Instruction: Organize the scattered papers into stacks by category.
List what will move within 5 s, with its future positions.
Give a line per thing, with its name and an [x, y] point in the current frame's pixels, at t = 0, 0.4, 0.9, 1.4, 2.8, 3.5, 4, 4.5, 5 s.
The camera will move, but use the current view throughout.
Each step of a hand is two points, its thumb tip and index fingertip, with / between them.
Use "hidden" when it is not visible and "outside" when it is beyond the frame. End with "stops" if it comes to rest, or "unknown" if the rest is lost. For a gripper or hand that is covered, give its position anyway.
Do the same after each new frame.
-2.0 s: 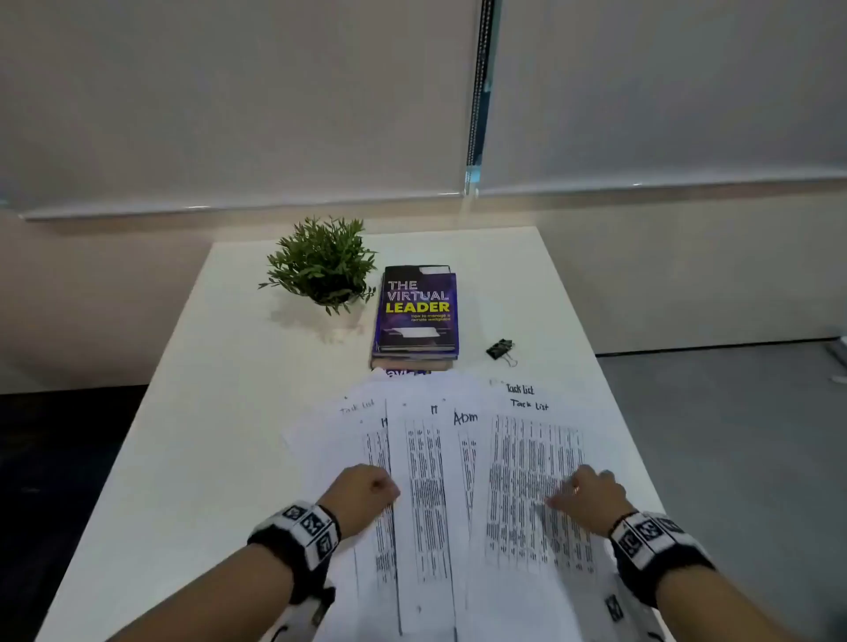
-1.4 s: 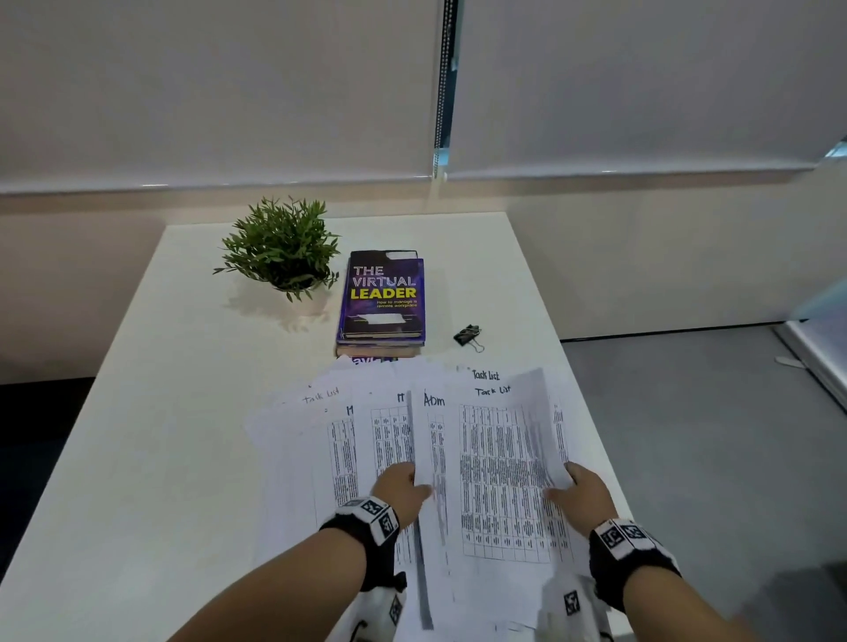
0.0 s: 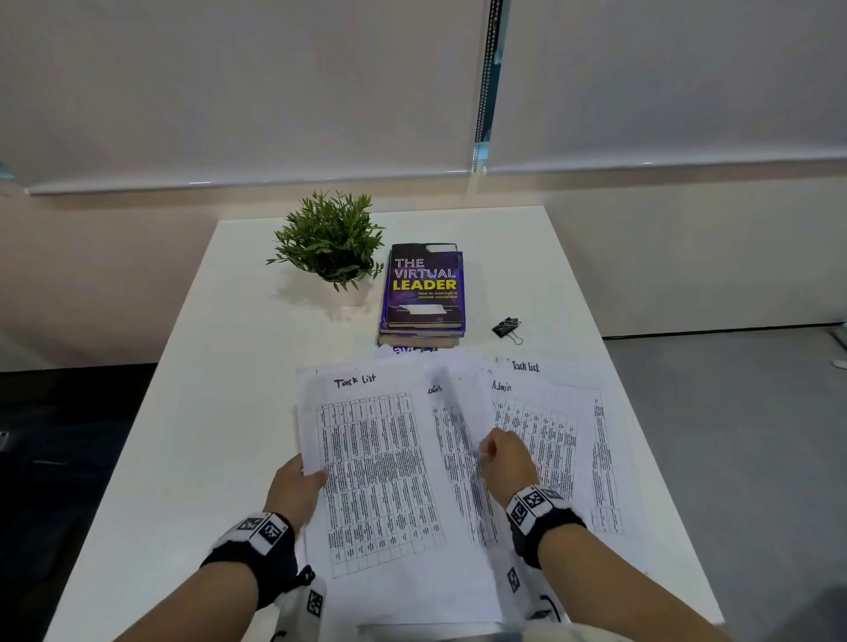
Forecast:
stack of printed papers: [380, 487] [374, 484] [371, 474] [428, 438] [357, 445] [363, 438] [367, 433] [427, 424] [424, 430]
printed sheet headed IT Logs: [463, 457] [453, 465] [465, 450] [408, 442] [341, 448] [337, 445] [329, 444] hidden hidden
printed sheets headed ADMIN and HR: hidden hidden hidden hidden [461, 453] [533, 380] [523, 375] [456, 409] [451, 415]
left hand: [323, 470]/[323, 458] [315, 467]/[313, 456] [316, 451]/[315, 439] [374, 419]/[379, 403] [304, 442]/[303, 431] [307, 433]/[308, 420] [350, 424]/[350, 406] [359, 386]/[377, 391] [346, 403]/[368, 403]
right hand: [490, 459]/[483, 457] [484, 467]/[476, 472] [544, 427]/[540, 423] [499, 414]/[493, 419] [503, 471]/[489, 471] [606, 365]/[621, 356] [580, 393]/[576, 365] [502, 411]/[498, 398] [489, 406]/[494, 397]

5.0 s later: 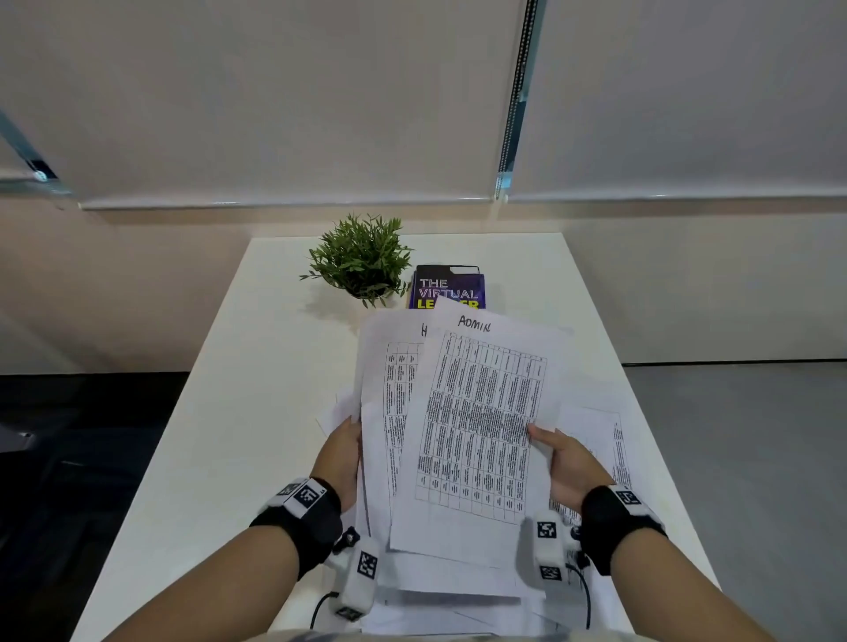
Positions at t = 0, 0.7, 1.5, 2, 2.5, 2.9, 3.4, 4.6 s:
stack of printed papers: [450, 443] [439, 454] [433, 449] [434, 447] [436, 445] [412, 429] [451, 415] [377, 443]
printed sheets headed ADMIN and HR: [476, 430] [444, 447] [437, 446] [438, 447] [439, 442] hidden hidden hidden
printed sheets headed Admin and Task list: [571, 440] [571, 440] [580, 487] [602, 504] [657, 419] [568, 398] [472, 439] [371, 445]
left hand: [376, 414]/[397, 415] [388, 450]/[387, 430] [381, 447]/[382, 431] [385, 450]/[384, 434] [386, 447]/[388, 432] [398, 433]/[398, 413] [378, 376]/[406, 388] [329, 443]/[323, 427]
right hand: [515, 422]/[517, 415] [507, 443]/[517, 436] [602, 487]/[604, 486] [639, 500]/[629, 496] [679, 404]/[685, 390] [586, 379]/[585, 379] [500, 411]/[503, 401] [517, 470]/[523, 460]

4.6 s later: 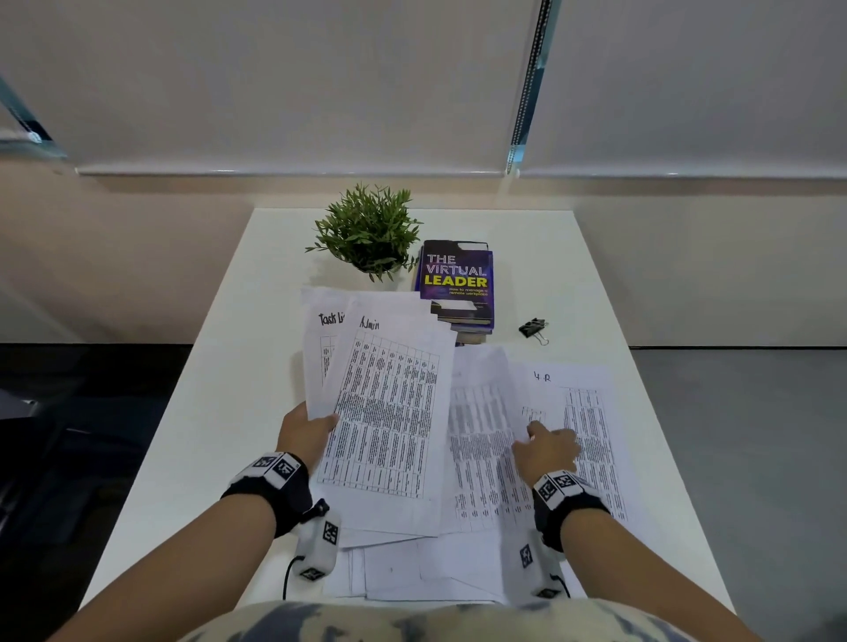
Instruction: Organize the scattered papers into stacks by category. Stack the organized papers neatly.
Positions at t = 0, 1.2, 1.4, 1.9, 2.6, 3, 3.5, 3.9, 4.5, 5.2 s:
stack of printed papers: [384, 417] [397, 418] [401, 419] [414, 408] [470, 358] [468, 368] [465, 365] [441, 291] [453, 389] [449, 388]
stack of printed papers: hidden [520, 427] [518, 468] stops
printed sheets headed Admin and Task list: [385, 417] [400, 420] [404, 421] [416, 396] hidden hidden hidden hidden hidden hidden
printed sheets headed Task List: [483, 443] [584, 367] [608, 313] [554, 308] [470, 358] hidden hidden hidden hidden hidden
left hand: [335, 416]/[329, 400] [352, 414]/[350, 402] [354, 413]/[353, 401] [394, 400]/[394, 381] [423, 372]/[420, 361] [436, 369]/[415, 346] [431, 334]/[422, 328] [391, 274]/[387, 277] [378, 379]/[370, 364] [359, 343]/[358, 364]
right hand: [521, 446]/[528, 437] [654, 348]/[645, 349] [688, 297]/[683, 300] [609, 334]/[606, 350] [524, 385]/[524, 356] [496, 372]/[504, 343] [498, 362]/[504, 336] [540, 372]/[542, 367] [536, 402]/[535, 383] [540, 369]/[529, 341]

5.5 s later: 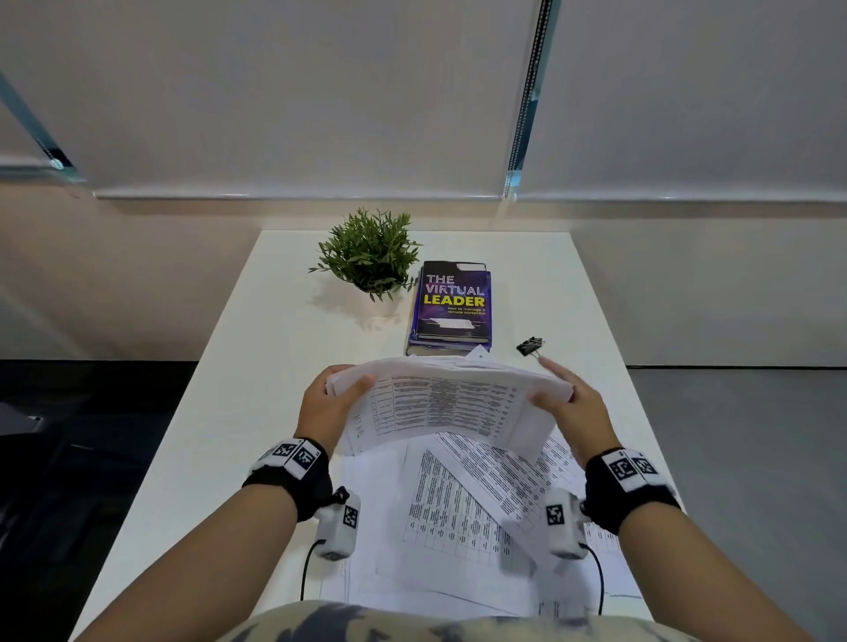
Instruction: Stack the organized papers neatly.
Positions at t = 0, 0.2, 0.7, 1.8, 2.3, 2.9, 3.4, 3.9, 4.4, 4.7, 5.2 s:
stack of printed papers: [447, 402] [444, 400] [443, 409] [434, 375] [404, 397] [391, 407] [315, 411] [243, 462] stops
stack of printed papers: [503, 477] [503, 477] [503, 477] [503, 477] [503, 477] [503, 477] [474, 438] [493, 447] [517, 476] [515, 514] [532, 466]
left hand: [371, 375]/[363, 374] [377, 387]/[367, 379] [377, 407]/[368, 393] [391, 348]/[382, 338] [366, 361]/[364, 346] [364, 418]/[358, 400] [287, 414]/[285, 408] [207, 480]/[196, 475] [360, 449]/[359, 447] [428, 487]/[400, 451] [415, 483]/[393, 457]
right hand: [530, 397]/[533, 362] [518, 403]/[517, 393] [516, 417]/[515, 394] [467, 360]/[477, 360] [446, 397]/[458, 374] [432, 429]/[440, 415] [482, 423]/[500, 402] [545, 436]/[551, 431] [582, 459]/[567, 455] [576, 483]/[569, 481] [574, 462]/[572, 461]

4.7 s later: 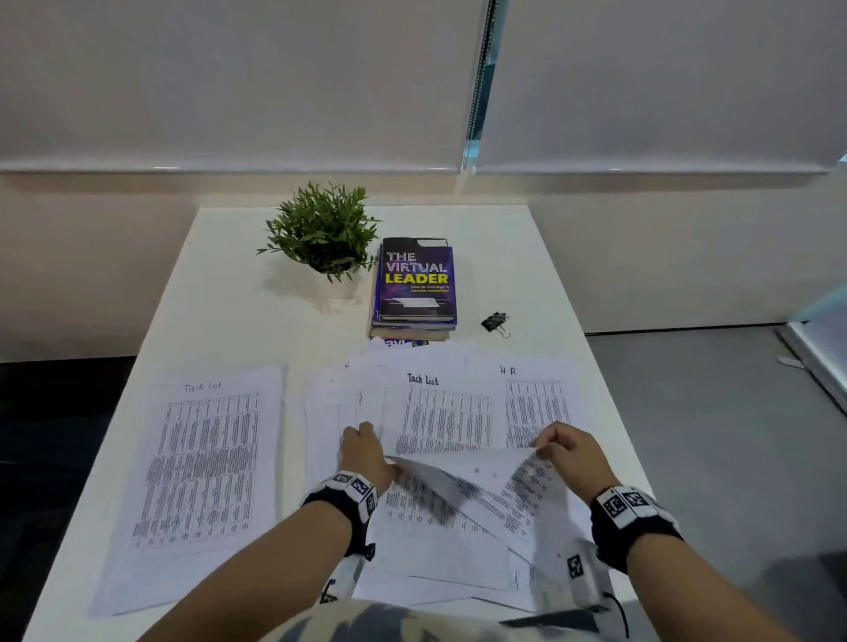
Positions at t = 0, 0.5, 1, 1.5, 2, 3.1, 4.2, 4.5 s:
stack of printed papers: [492, 492] [507, 443] [466, 473] [490, 452] [497, 460] [473, 417] [310, 428] [301, 433]
left hand: [401, 470]/[370, 437] [388, 468]/[363, 444] [393, 463]/[383, 442] [385, 467]/[358, 440] [375, 468]/[388, 463] [381, 403]/[393, 387] [265, 428]/[261, 418] [265, 424]/[264, 414]
right hand: [546, 454]/[540, 453] [543, 434]/[541, 433] [491, 462]/[502, 453] [524, 452]/[526, 439] [531, 461]/[532, 445] [495, 398]/[493, 396] [451, 455]/[447, 456] [453, 459]/[464, 440]

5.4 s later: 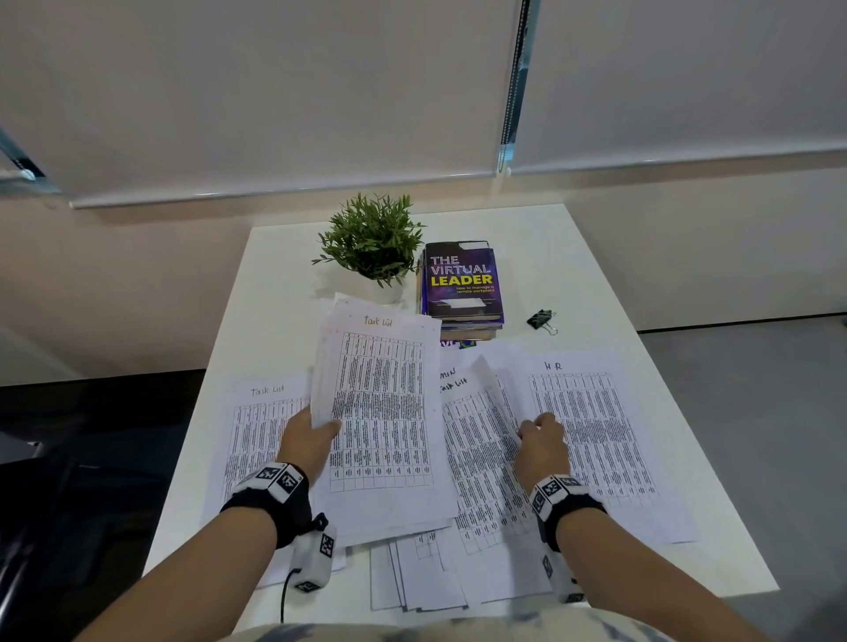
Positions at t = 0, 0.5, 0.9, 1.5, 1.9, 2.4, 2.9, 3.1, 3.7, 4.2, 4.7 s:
stack of printed papers: [384, 421] [385, 420] [395, 414] [475, 406] [393, 418] [381, 421] [387, 420] [384, 418] [455, 404] [475, 412] [400, 426]
printed sheets headed Task List: [484, 463] [498, 445] [579, 376] [480, 403] [393, 414] [381, 418] [387, 418] [383, 415] hidden hidden hidden
printed sheet headed IT: hidden hidden hidden hidden [483, 462] [473, 470] [489, 468] [525, 442] [513, 404] [480, 414] [402, 429]
left hand: [338, 420]/[335, 416] [342, 419]/[338, 414] [352, 417]/[349, 408] [424, 376]/[420, 374] [352, 420]/[347, 418] [339, 424]/[332, 419] [348, 418]/[339, 410] [342, 417]/[337, 412] [425, 399]/[425, 383] [423, 369]/[416, 373] [358, 416]/[349, 410]
right hand: [528, 456]/[524, 442] [545, 440]/[550, 409] [621, 387]/[621, 384] [517, 406]/[520, 395] [500, 431]/[528, 414] [487, 460]/[502, 446] [523, 469]/[530, 457] [573, 422]/[572, 420] [566, 394]/[577, 355] [528, 403]/[521, 384] [501, 441]/[533, 415]

